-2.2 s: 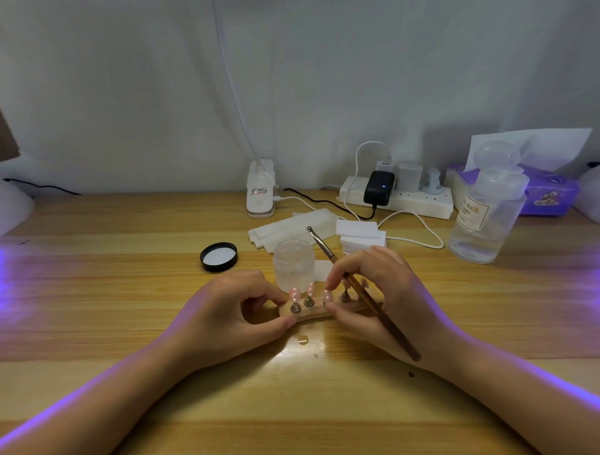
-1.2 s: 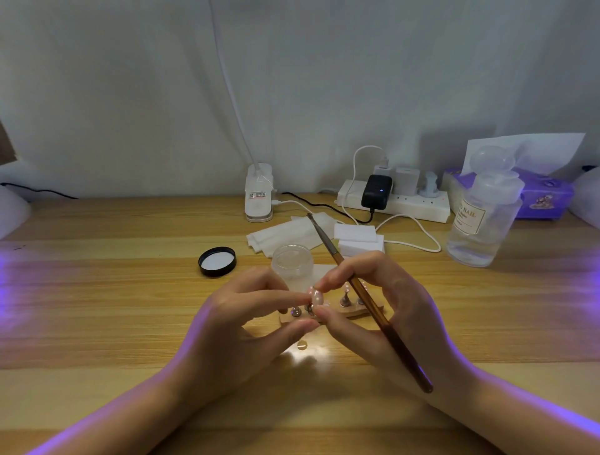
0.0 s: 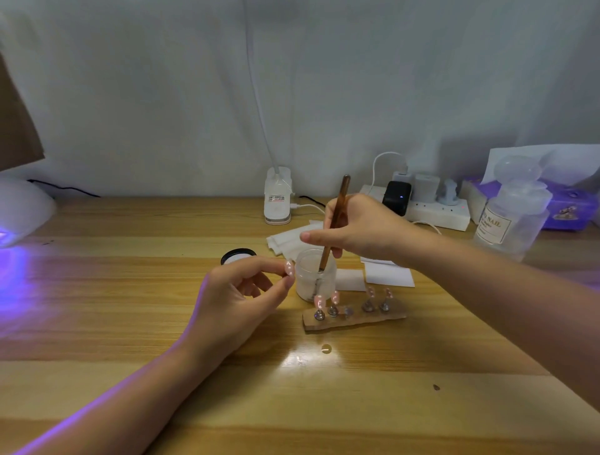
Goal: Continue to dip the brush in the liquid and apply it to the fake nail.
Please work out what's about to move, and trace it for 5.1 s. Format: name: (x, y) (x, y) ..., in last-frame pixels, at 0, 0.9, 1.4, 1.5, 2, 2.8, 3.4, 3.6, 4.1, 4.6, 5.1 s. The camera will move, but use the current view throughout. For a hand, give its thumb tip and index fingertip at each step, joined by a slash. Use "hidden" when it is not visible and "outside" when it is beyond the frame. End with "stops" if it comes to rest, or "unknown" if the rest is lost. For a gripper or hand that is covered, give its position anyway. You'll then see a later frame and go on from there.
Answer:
brown-handled nail brush: (332, 235) (380, 216) (413, 215) (408, 251) (396, 305) (394, 307) (396, 273) (397, 271) (405, 316) (418, 306) (415, 236)
pink fake nail on metal stand: (289, 269) (293, 273) (297, 274) (298, 275) (302, 281) (301, 283) (304, 285) (305, 286) (305, 284) (305, 282) (299, 276)
left hand: (295, 281)/(298, 271) (295, 286)/(302, 278) (293, 287)/(306, 274) (295, 289)/(307, 276) (297, 294)/(311, 282) (297, 294)/(311, 282) (307, 294)/(314, 273) (304, 294)/(310, 259) (303, 295)/(315, 281) (301, 294)/(313, 281) (299, 287)/(309, 271)
right hand: (292, 232)/(318, 239) (356, 193)/(372, 213) (400, 180)/(380, 198) (383, 229)/(361, 230) (375, 263)/(344, 283) (375, 263)/(343, 290) (392, 233)/(351, 272) (392, 227)/(353, 268) (368, 263)/(342, 294) (390, 254)/(354, 285) (385, 202)/(370, 225)

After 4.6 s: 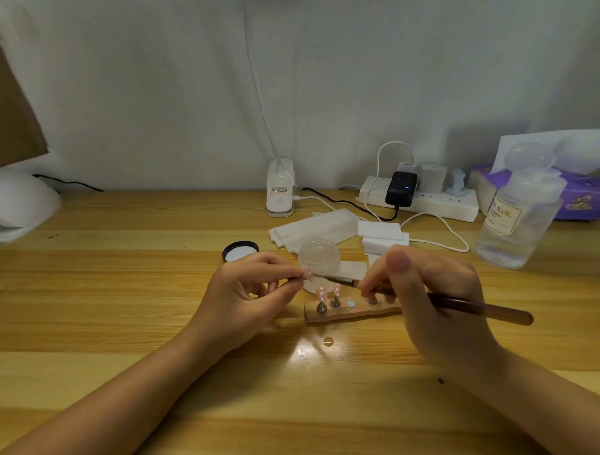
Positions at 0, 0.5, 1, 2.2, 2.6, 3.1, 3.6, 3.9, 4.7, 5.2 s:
brown-handled nail brush: (422, 297) (420, 224) (333, 212) (400, 280) (407, 284) (397, 281) (405, 298) (404, 302) (379, 281) (417, 264)
pink fake nail on metal stand: (307, 274) (300, 268) (296, 267) (295, 268) (294, 268) (296, 271) (297, 273) (298, 274) (323, 282) (362, 270)
left hand: (302, 285)/(314, 272) (300, 279)/(310, 262) (299, 279)/(307, 267) (300, 279)/(306, 267) (299, 280)/(305, 266) (299, 279)/(305, 270) (298, 281)/(307, 271) (300, 281)/(309, 271) (321, 298)/(329, 271) (332, 317)/(314, 282)
right hand: (393, 243)/(355, 276) (388, 190)/(372, 214) (287, 202)/(314, 226) (377, 238)/(343, 262) (383, 239)/(349, 273) (375, 240)/(340, 269) (375, 247)/(342, 284) (368, 255)/(340, 289) (318, 289)/(332, 256) (351, 273)/(369, 247)

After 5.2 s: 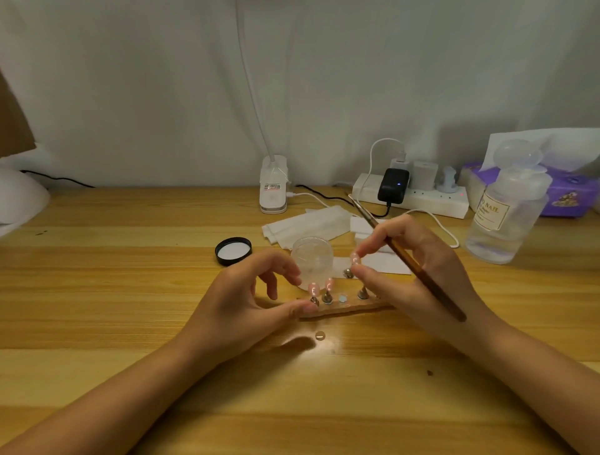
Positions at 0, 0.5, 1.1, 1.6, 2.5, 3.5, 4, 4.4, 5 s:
brown-handled nail brush: (407, 258) (386, 275) (400, 271) (415, 246) (424, 293) (413, 309) (419, 308) (427, 310) (400, 325)
pink fake nail on metal stand: (352, 265) (347, 291) stops
pink fake nail on metal stand: (363, 291) (363, 291) (364, 287) (372, 263) (302, 266) (304, 276) stops
left hand: (323, 311)/(306, 277) (319, 318)/(304, 292) (314, 313)/(305, 291) (323, 316)/(306, 288) (309, 282)/(310, 261) (301, 283)/(310, 270) (302, 283)/(309, 273) (300, 283)/(310, 269) (300, 281)/(305, 267)
right hand: (343, 268)/(360, 242) (339, 294)/(343, 272) (353, 289)/(358, 266) (366, 256)/(379, 238) (410, 246)/(356, 272) (380, 256)/(334, 294) (379, 253)/(338, 289) (369, 262)/(345, 302) (339, 276)/(329, 290)

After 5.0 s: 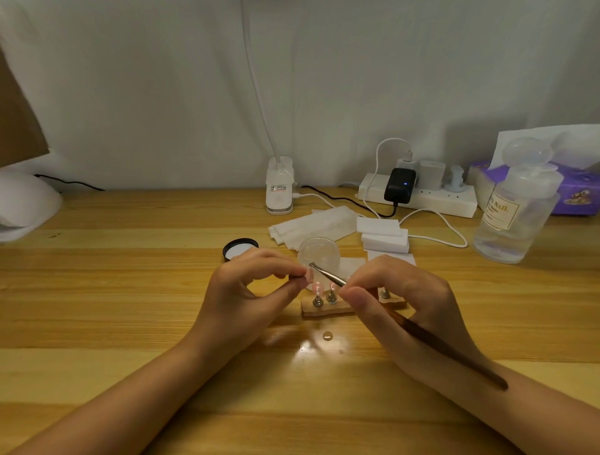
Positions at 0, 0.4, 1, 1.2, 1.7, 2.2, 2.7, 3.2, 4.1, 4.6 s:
brown-handled nail brush: (408, 326) (420, 316) (406, 320) (424, 316) (417, 303) (418, 296) (416, 296) (417, 301) (421, 318) (426, 315)
right hand: (346, 276)/(336, 290) (379, 261)/(347, 286) (354, 268)/(333, 292) (376, 257)/(347, 288) (379, 259)/(345, 289) (385, 240)/(349, 288) (387, 250)/(347, 291) (385, 251)/(346, 288) (374, 261)/(348, 300) (384, 256)/(353, 297)

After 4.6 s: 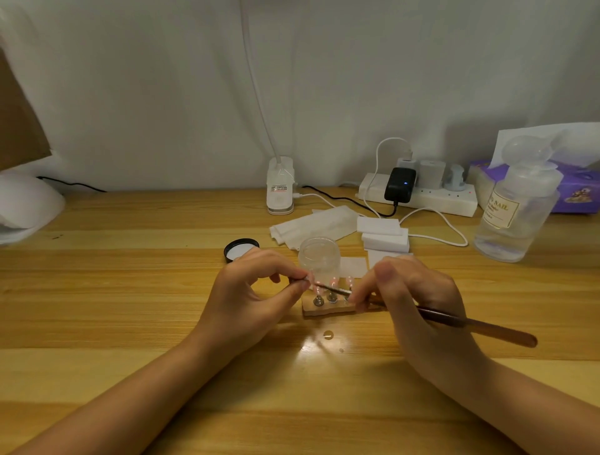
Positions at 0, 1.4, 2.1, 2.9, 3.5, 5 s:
brown-handled nail brush: (425, 313) (411, 319) (419, 303) (404, 304) (422, 311) (405, 311)
pink fake nail on metal stand: (309, 279) (307, 275) stops
left hand: (313, 284)/(315, 272) (310, 279)/(313, 269) (308, 277)/(315, 259) (296, 272)/(313, 264) (297, 270)/(316, 258) (304, 276)/(319, 266)
right hand: (383, 255)/(353, 296) (362, 264)/(338, 299) (377, 253)/(352, 272) (360, 265)/(335, 277) (378, 257)/(347, 286) (360, 261)/(336, 284)

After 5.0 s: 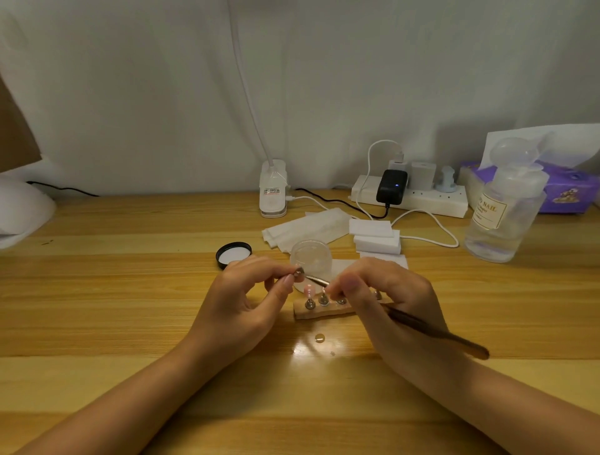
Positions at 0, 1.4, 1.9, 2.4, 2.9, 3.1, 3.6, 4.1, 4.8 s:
brown-handled nail brush: (393, 313) (379, 296) (413, 269) (415, 262) (423, 269) (424, 265) (422, 257) (379, 300) (402, 209)
pink fake nail on metal stand: (298, 274) (320, 284) (361, 283) (354, 289) stops
pink fake nail on metal stand: (377, 295) (377, 295) (377, 295) (377, 295) (373, 287) (373, 285) (357, 259) (320, 287) (289, 267)
left hand: (295, 279)/(309, 270) (321, 298)/(327, 279) (322, 321)/(300, 282) (315, 316)/(299, 285) (312, 312)/(298, 286) (312, 311)/(297, 286) (322, 308)/(297, 284) (320, 300)/(321, 283) (294, 271)/(298, 256)
right hand: (347, 265)/(325, 287) (310, 292)/(327, 264) (354, 276)/(359, 255) (364, 282)/(360, 256) (370, 289)/(371, 267) (371, 282)/(375, 265) (355, 261)/(368, 242) (314, 298)/(327, 274) (360, 186)/(334, 222)

